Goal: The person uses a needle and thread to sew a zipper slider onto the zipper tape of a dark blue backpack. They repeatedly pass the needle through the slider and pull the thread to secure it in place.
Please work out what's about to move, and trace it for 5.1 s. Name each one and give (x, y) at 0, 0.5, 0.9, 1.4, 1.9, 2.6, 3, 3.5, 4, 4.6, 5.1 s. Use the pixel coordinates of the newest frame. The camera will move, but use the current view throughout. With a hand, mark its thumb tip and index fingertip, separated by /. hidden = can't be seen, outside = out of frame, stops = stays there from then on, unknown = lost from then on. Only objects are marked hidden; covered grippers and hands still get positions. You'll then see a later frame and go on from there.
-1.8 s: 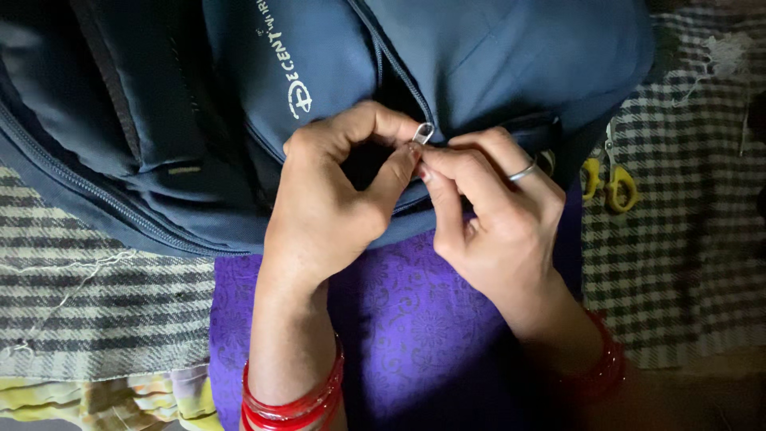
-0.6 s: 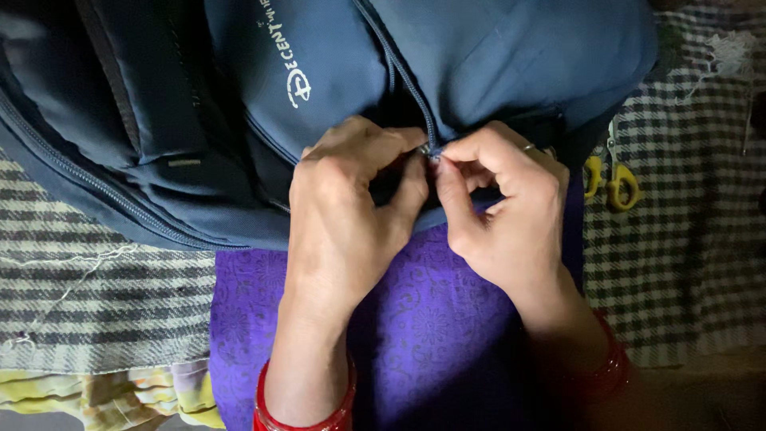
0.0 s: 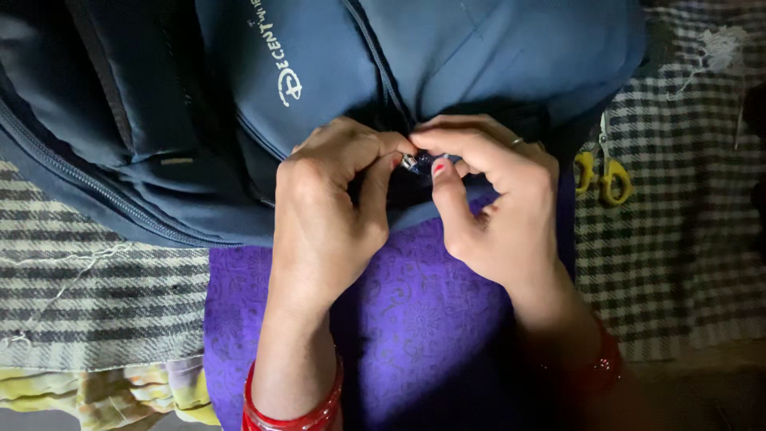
silver metal zipper slider: (408, 162) (408, 153) (407, 154) (403, 154) (404, 148) (409, 154) (414, 139) (407, 153) (422, 156) (412, 154) (421, 164)
left hand: (389, 154)/(399, 144) (403, 180)/(402, 144) (398, 161)/(401, 134) (395, 158)/(401, 138) (398, 161)/(402, 134) (399, 165)/(401, 146) (402, 151)/(390, 142) (396, 169)/(386, 160) (402, 160)/(395, 166) (397, 160)/(390, 165) (400, 171)/(395, 177)
right hand: (441, 157)/(419, 127) (421, 153)/(431, 149) (435, 167)/(427, 149) (418, 155)/(423, 155) (422, 151)/(426, 152) (421, 160)/(430, 164) (429, 156)/(431, 159) (419, 163)/(426, 170) (429, 167)/(443, 183) (425, 162)/(435, 163) (434, 176)/(442, 191)

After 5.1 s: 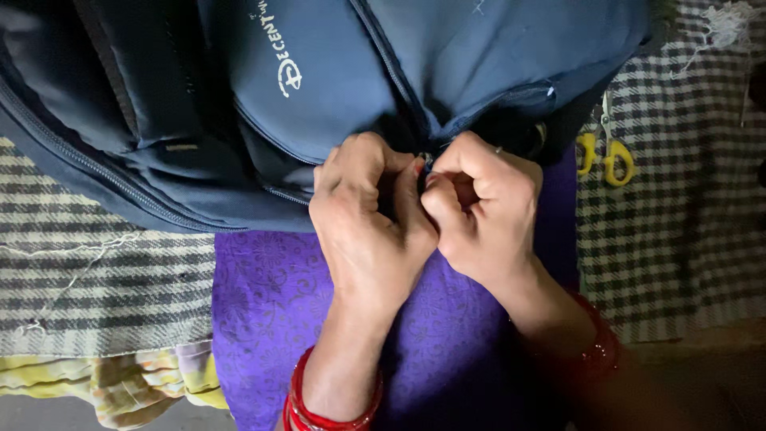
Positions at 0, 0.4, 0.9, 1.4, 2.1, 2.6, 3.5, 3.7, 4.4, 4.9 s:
silver metal zipper slider: (426, 159) (422, 153) (415, 145) (411, 149) (405, 148) (416, 153) (417, 155) (419, 155) (421, 161) (425, 153)
left hand: (406, 166)/(401, 172) (401, 152)/(397, 159) (407, 156)/(398, 161) (401, 155)/(389, 156) (393, 155)/(381, 160) (406, 162)/(395, 161) (404, 161)/(394, 158) (404, 167)/(397, 160) (404, 175)/(401, 160) (395, 161)/(414, 126)
right hand: (439, 170)/(447, 186) (431, 170)/(443, 185) (440, 148)/(444, 152) (425, 145)/(423, 123) (447, 141)/(450, 137) (437, 120)/(438, 108) (447, 105)/(447, 103) (434, 123)/(427, 132) (457, 135)/(429, 130) (444, 144)/(442, 123)

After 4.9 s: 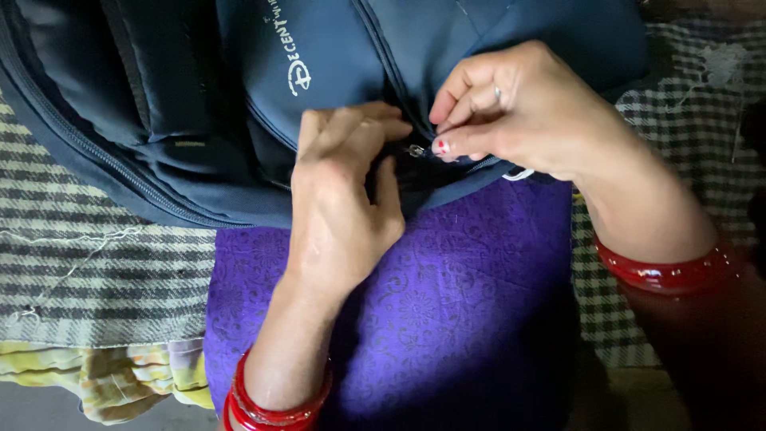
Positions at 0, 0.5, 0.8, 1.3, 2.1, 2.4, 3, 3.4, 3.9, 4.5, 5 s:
left hand: (385, 159)/(403, 122) (421, 176)/(411, 131) (410, 176)/(407, 127) (410, 176)/(407, 125) (406, 169)/(405, 134) (406, 169)/(402, 134) (407, 164)/(400, 134) (410, 172)/(403, 138) (399, 186)/(393, 134) (392, 167)/(402, 138) (394, 157)/(404, 132)
right hand: (439, 144)/(437, 123) (439, 101)/(441, 71) (425, 102)/(440, 84) (419, 99)/(438, 102) (418, 132)/(414, 117) (424, 129)/(418, 119) (420, 138)/(427, 109) (423, 119)/(424, 106) (426, 123)/(430, 100) stops

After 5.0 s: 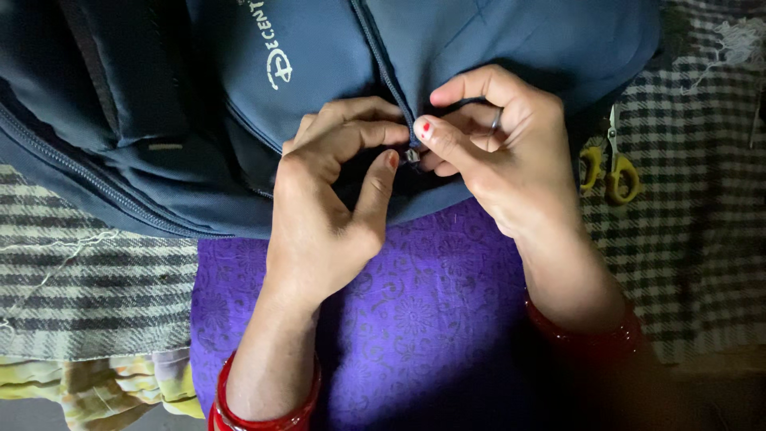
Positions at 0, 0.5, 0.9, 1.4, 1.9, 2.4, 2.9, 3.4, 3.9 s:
left hand: (392, 158)/(403, 131) (397, 168)/(406, 132) (403, 167)/(398, 134) (398, 162)/(391, 149) (395, 155)/(399, 152) (395, 156)/(399, 154) (408, 163)/(397, 144) (405, 163)/(411, 131) (401, 158)/(399, 149)
right hand: (422, 121)/(432, 101) (424, 126)/(431, 98) (417, 128)/(433, 106) (417, 130)/(437, 100) (421, 125)/(445, 110) (422, 140)/(454, 108) (420, 140)/(446, 103) (428, 172)/(455, 120) (428, 160)/(455, 130)

